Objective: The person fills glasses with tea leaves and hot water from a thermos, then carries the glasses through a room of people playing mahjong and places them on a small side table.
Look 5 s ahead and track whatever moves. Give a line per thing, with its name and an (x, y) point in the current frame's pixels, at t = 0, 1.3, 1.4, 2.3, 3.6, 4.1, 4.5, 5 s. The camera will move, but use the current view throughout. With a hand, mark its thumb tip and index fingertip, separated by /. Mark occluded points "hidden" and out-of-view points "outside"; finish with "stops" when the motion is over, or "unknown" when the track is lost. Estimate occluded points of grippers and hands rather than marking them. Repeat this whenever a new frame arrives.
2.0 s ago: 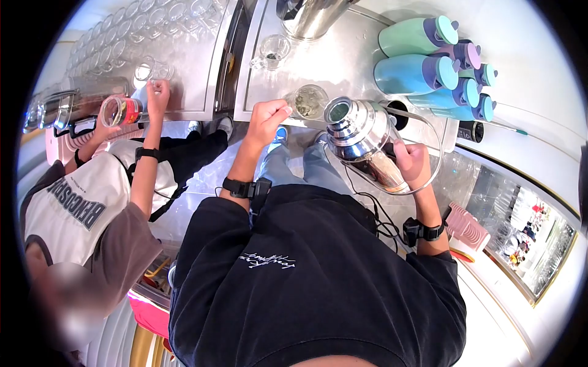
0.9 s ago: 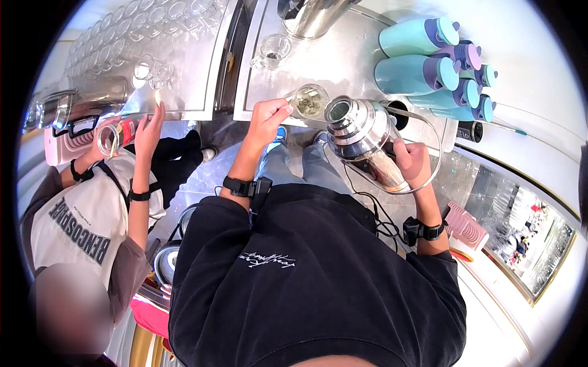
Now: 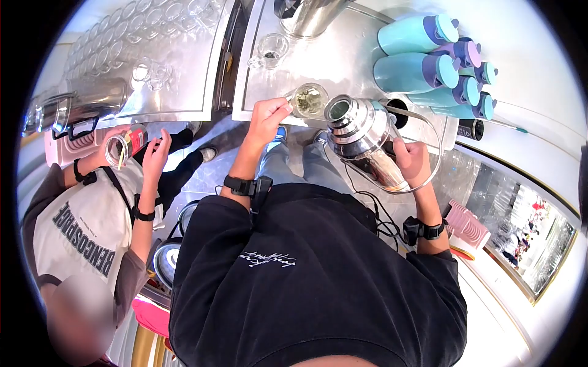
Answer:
stainless steel thermos flask: (366, 139) (390, 139) (393, 138) (402, 148) (388, 134) (393, 135) (383, 138) (381, 136)
clear glass mug with tea leaves: (310, 100) (333, 85) (336, 83) (340, 61) stops
clear glass mug with tea leaves: (272, 50) (272, 50) (272, 50) (272, 50) (272, 50) (271, 48) (264, 69) (339, 129)
left hand: (289, 106)/(281, 116) (314, 91)/(310, 101) (316, 89)/(311, 100) (327, 69)/(326, 77) (270, 111)/(262, 105) (273, 66)/(255, 63) (269, 84)/(256, 96) (329, 153)/(303, 164)
right hand: (395, 140)/(402, 158) (425, 153)/(422, 175) (425, 153)/(424, 175) (437, 170)/(432, 189) (432, 149)/(428, 160) (429, 151)/(425, 168) (423, 153)/(419, 172) (420, 147)/(419, 168)

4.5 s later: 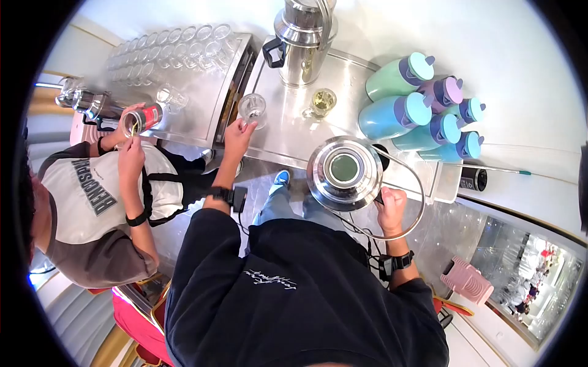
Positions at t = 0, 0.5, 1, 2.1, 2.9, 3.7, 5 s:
stainless steel thermos flask: (345, 174) (342, 172) (336, 172) (316, 173) (325, 175) (334, 179) (340, 181)
clear glass mug with tea leaves: (253, 110) (288, 157) (281, 153) (252, 152) (270, 151) (279, 153) (287, 156)
left hand: (256, 123)/(245, 132) (280, 178)/(256, 184) (276, 175)/(249, 183) (246, 171)/(227, 173) (264, 168)/(246, 168) (274, 168)/(255, 168) (278, 170)/(263, 169)
right hand: (385, 188)/(382, 208) (381, 183)/(381, 204) (375, 180)/(378, 203) (350, 175)/(358, 195) (351, 173)/(363, 189) (355, 176)/(367, 190) (361, 179)/(374, 194)

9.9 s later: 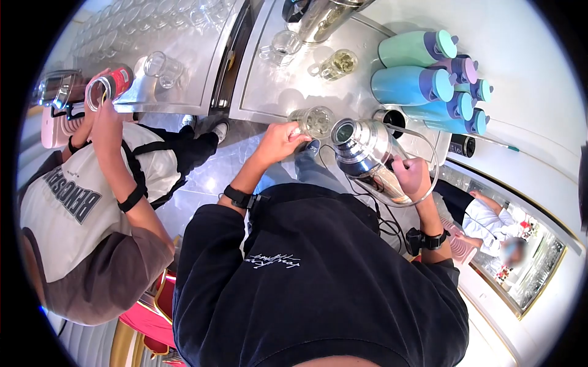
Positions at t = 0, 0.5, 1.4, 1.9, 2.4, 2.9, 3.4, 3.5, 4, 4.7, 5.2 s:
stainless steel thermos flask: (373, 158) (388, 159) (404, 174) (399, 172) (391, 160) (380, 159) (365, 158) (361, 159) (356, 162) (351, 159) (360, 155)
clear glass mug with tea leaves: (314, 122) (340, 116) (356, 95) (365, 90) stops
clear glass mug with tea leaves: (285, 47) (285, 47) (285, 47) (285, 47) (285, 47) (282, 51) (297, 115) (299, 124) (287, 146) (284, 142) (293, 135)
left hand: (307, 138)/(292, 136) (334, 131)/(317, 131) (357, 108)/(342, 109) (364, 104)/(354, 100) (278, 57)/(262, 44) (274, 62)/(270, 71) (283, 131)/(273, 140) (285, 141)/(275, 147) (284, 166)/(274, 170) (282, 163)/(272, 169) (289, 154)/(280, 159)
right hand: (395, 158)/(404, 173) (415, 170)/(414, 188) (432, 192)/(429, 210) (429, 190)/(425, 208) (421, 181)/(416, 198) (412, 178)/(407, 198) (399, 169)/(400, 189) (396, 167)/(397, 188) (388, 163)/(393, 179) (384, 162)/(393, 178) (388, 156)/(397, 171)

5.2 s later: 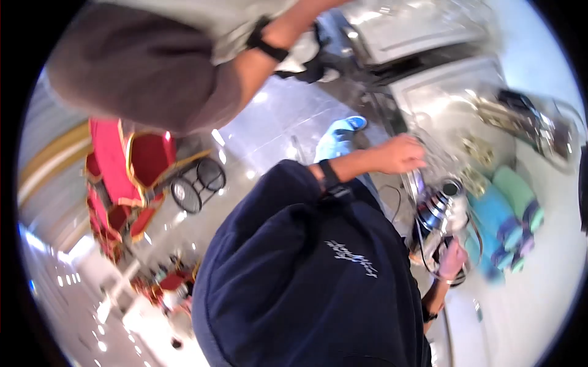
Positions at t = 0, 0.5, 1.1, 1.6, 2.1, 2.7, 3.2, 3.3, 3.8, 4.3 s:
stainless steel thermos flask: (439, 217) (444, 219) (449, 221) (450, 223) stops
clear glass mug with tea leaves: (434, 158) (433, 155) (440, 161) (443, 162) stops
left hand: (423, 167)/(410, 160) (425, 170)/(414, 164) (432, 167)/(422, 160) unknown

